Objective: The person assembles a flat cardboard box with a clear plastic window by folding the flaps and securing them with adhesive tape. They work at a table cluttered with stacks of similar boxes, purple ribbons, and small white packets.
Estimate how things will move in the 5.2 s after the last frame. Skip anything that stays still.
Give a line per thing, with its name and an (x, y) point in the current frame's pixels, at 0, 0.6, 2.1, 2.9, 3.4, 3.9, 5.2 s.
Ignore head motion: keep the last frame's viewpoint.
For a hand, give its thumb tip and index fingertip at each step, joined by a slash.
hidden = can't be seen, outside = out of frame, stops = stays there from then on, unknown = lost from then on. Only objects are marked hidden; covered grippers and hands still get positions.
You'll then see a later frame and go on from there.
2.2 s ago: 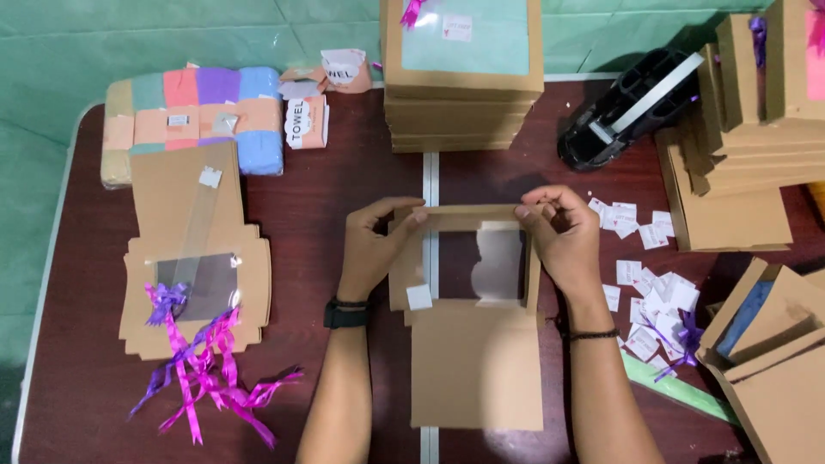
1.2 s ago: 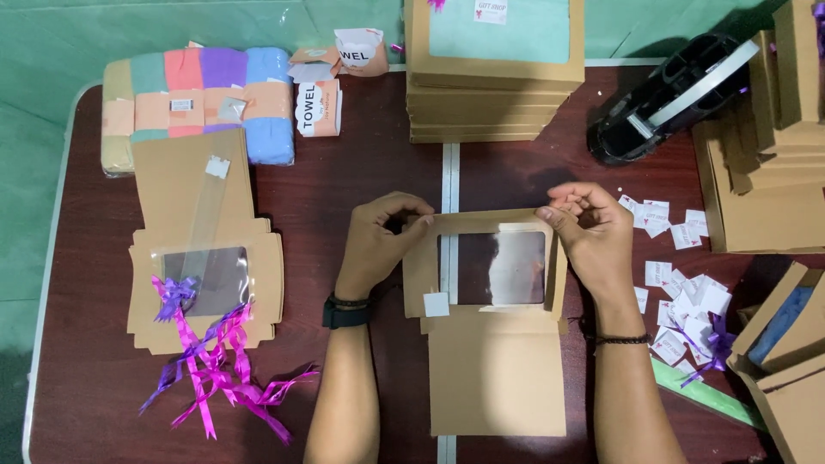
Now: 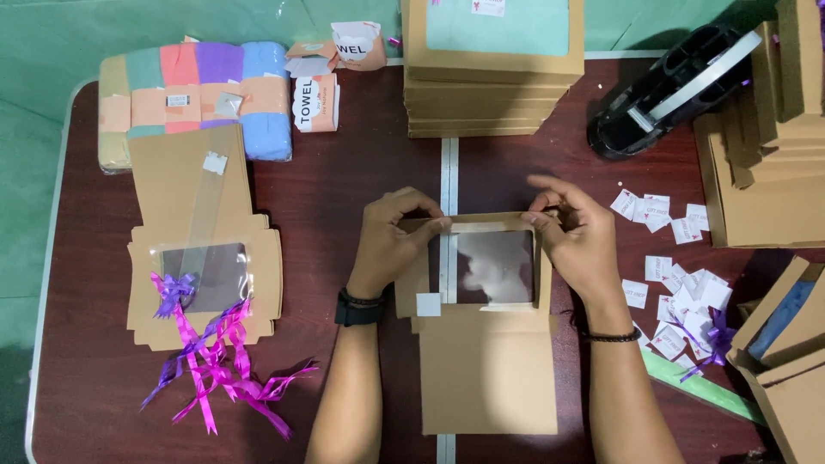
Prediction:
brown cardboard box with clear window: (485, 312) (480, 312) (476, 315) (477, 290) (485, 290) (479, 295) (469, 298)
left hand: (450, 216)/(445, 218) (450, 221)/(446, 222) (455, 222)/(444, 202) (424, 205)/(436, 191) (441, 210)/(440, 204) (445, 213)/(437, 188) (443, 217)/(442, 199)
right hand: (524, 214)/(529, 181) (512, 219)/(511, 189) (514, 223)/(510, 202) (559, 197)/(537, 189) (539, 205)/(538, 196) (533, 210)/(544, 187) (526, 211)/(529, 202)

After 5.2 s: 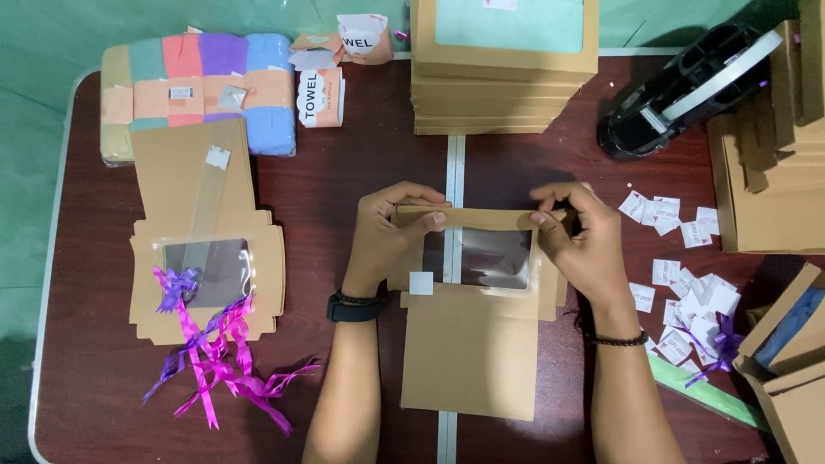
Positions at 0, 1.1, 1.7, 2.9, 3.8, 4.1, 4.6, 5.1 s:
brown cardboard box with clear window: (473, 299) (489, 305) (501, 309) (503, 307) stops
left hand: (448, 217)/(448, 198) (458, 220)/(460, 209) (460, 231)/(468, 213) (471, 226)/(474, 218) (469, 221)/(475, 200) (469, 227)/(477, 209) (473, 224)/(482, 222) (472, 228)/(484, 225)
right hand: (533, 211)/(537, 203) (524, 219)/(518, 196) (524, 216)/(517, 209) (511, 216)/(498, 193) (503, 217)/(498, 205) (507, 218)/(497, 205) (494, 222)/(495, 205) (484, 223)/(494, 210)

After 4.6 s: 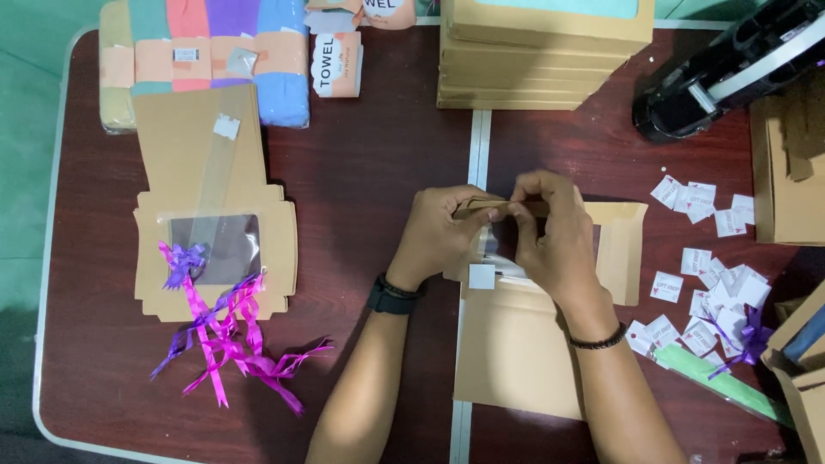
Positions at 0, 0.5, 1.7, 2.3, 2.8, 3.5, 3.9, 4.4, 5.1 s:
brown cardboard box with clear window: (534, 295) (533, 296) (534, 301) (530, 290) (517, 287) (496, 284) (497, 269) (505, 281) (500, 291)
left hand: (498, 207)/(509, 204) (497, 211)/(511, 208) (494, 213)/(512, 210) (485, 196)/(491, 179) (470, 194)/(469, 164) (462, 187)/(444, 169) (444, 168)/(434, 161) (462, 179)/(456, 168) (462, 178)/(457, 171)
right hand: (518, 205)/(522, 187) (509, 206)/(521, 192) (508, 213)/(523, 181) (533, 201)/(543, 170) (548, 199)/(572, 181) (565, 200)/(586, 188) (571, 203)/(591, 171) (588, 181)/(590, 173) (570, 192)/(582, 180)

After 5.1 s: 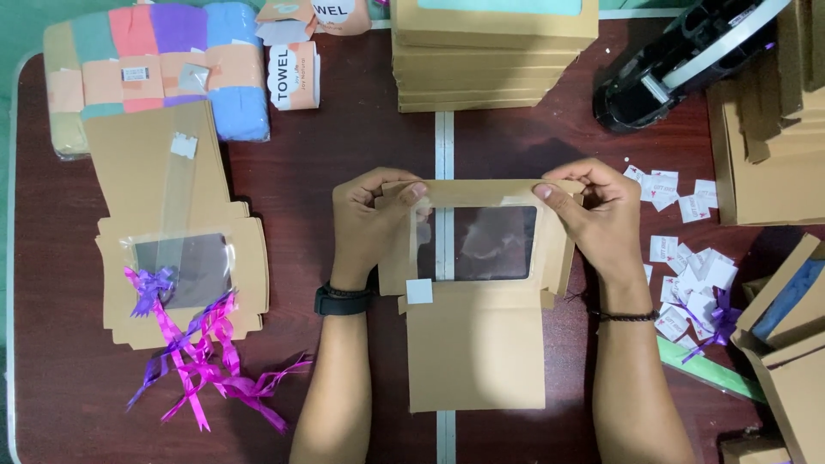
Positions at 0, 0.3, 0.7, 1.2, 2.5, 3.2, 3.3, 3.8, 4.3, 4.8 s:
brown cardboard box with clear window: (474, 293) (475, 293) (474, 287) (475, 286) (471, 282) (475, 282) (473, 283) (477, 303) (485, 307) (487, 305)
left hand: (426, 183)/(422, 176) (427, 183)/(423, 177) (425, 179)/(421, 174) (429, 184)/(425, 174) (429, 182)/(423, 176) (432, 193)/(421, 177) (436, 193)/(431, 177) (458, 215)/(454, 192) (449, 200)/(454, 197) (441, 194)/(447, 191)
right hand: (538, 188)/(548, 175) (561, 179)/(561, 177) (549, 185)/(552, 170) (542, 179)/(539, 167) (528, 190)/(529, 177) (530, 190)/(557, 140) (524, 192)/(542, 158) (517, 196)/(523, 191) (516, 197)/(522, 191) (519, 199)/(522, 180)

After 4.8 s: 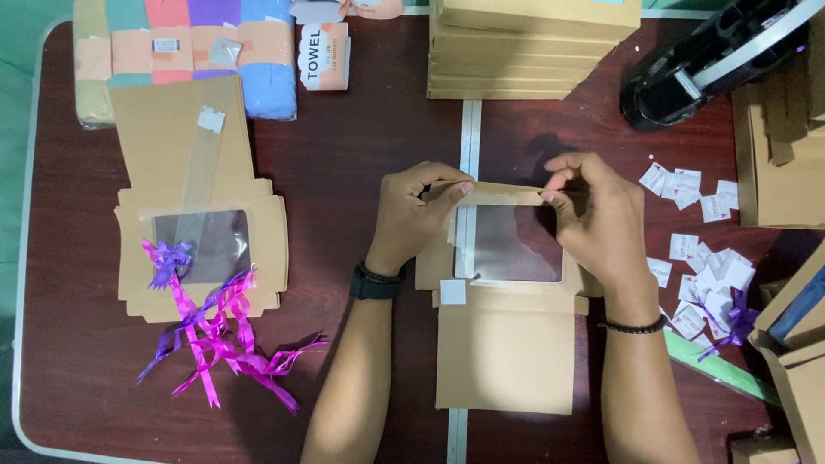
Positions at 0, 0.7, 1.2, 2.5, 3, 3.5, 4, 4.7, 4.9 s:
brown cardboard box with clear window: (508, 294) (519, 291) (526, 291) (530, 295) (532, 297) (537, 298) (539, 298) (506, 285) (499, 275)
left hand: (469, 180)/(474, 178) (478, 184)/(485, 181) (483, 183)/(489, 183) (491, 187)/(498, 184) (492, 192)/(499, 187) (494, 194)/(501, 183) (493, 193)/(503, 183) (466, 174)/(467, 159) (443, 164)/(447, 160)
right hand: (544, 191)/(549, 171) (541, 185)/(550, 183) (537, 185)/(538, 177) (526, 186)/(528, 168) (521, 191)/(523, 171) (525, 191)/(520, 178) (510, 193)/(509, 178) (553, 175)/(560, 168) (588, 156)/(579, 145)

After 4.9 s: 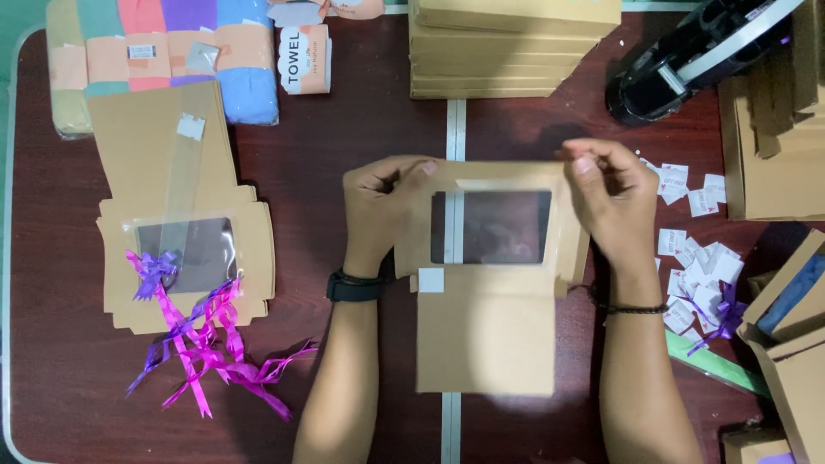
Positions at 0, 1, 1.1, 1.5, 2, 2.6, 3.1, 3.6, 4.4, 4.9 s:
brown cardboard box with clear window: (487, 276) (492, 270) (493, 269) (489, 271) (487, 271) (489, 272) (486, 272) (495, 265) (499, 270) (503, 268)
left hand: (428, 166)/(432, 161) (424, 160)/(438, 155) (420, 159)/(437, 154) (414, 154)/(430, 160) (413, 156)/(426, 169) (416, 157)/(431, 161) (414, 156)/(429, 161) (407, 153)/(435, 171) (417, 170)/(434, 167) (420, 172)/(435, 163)
right hand: (574, 154)/(564, 142) (573, 162)/(581, 161) (576, 161)/(582, 158) (574, 166)/(580, 160) (570, 170)/(577, 162) (578, 163)/(582, 156) (573, 166)/(577, 158) (581, 162)/(586, 150) stops

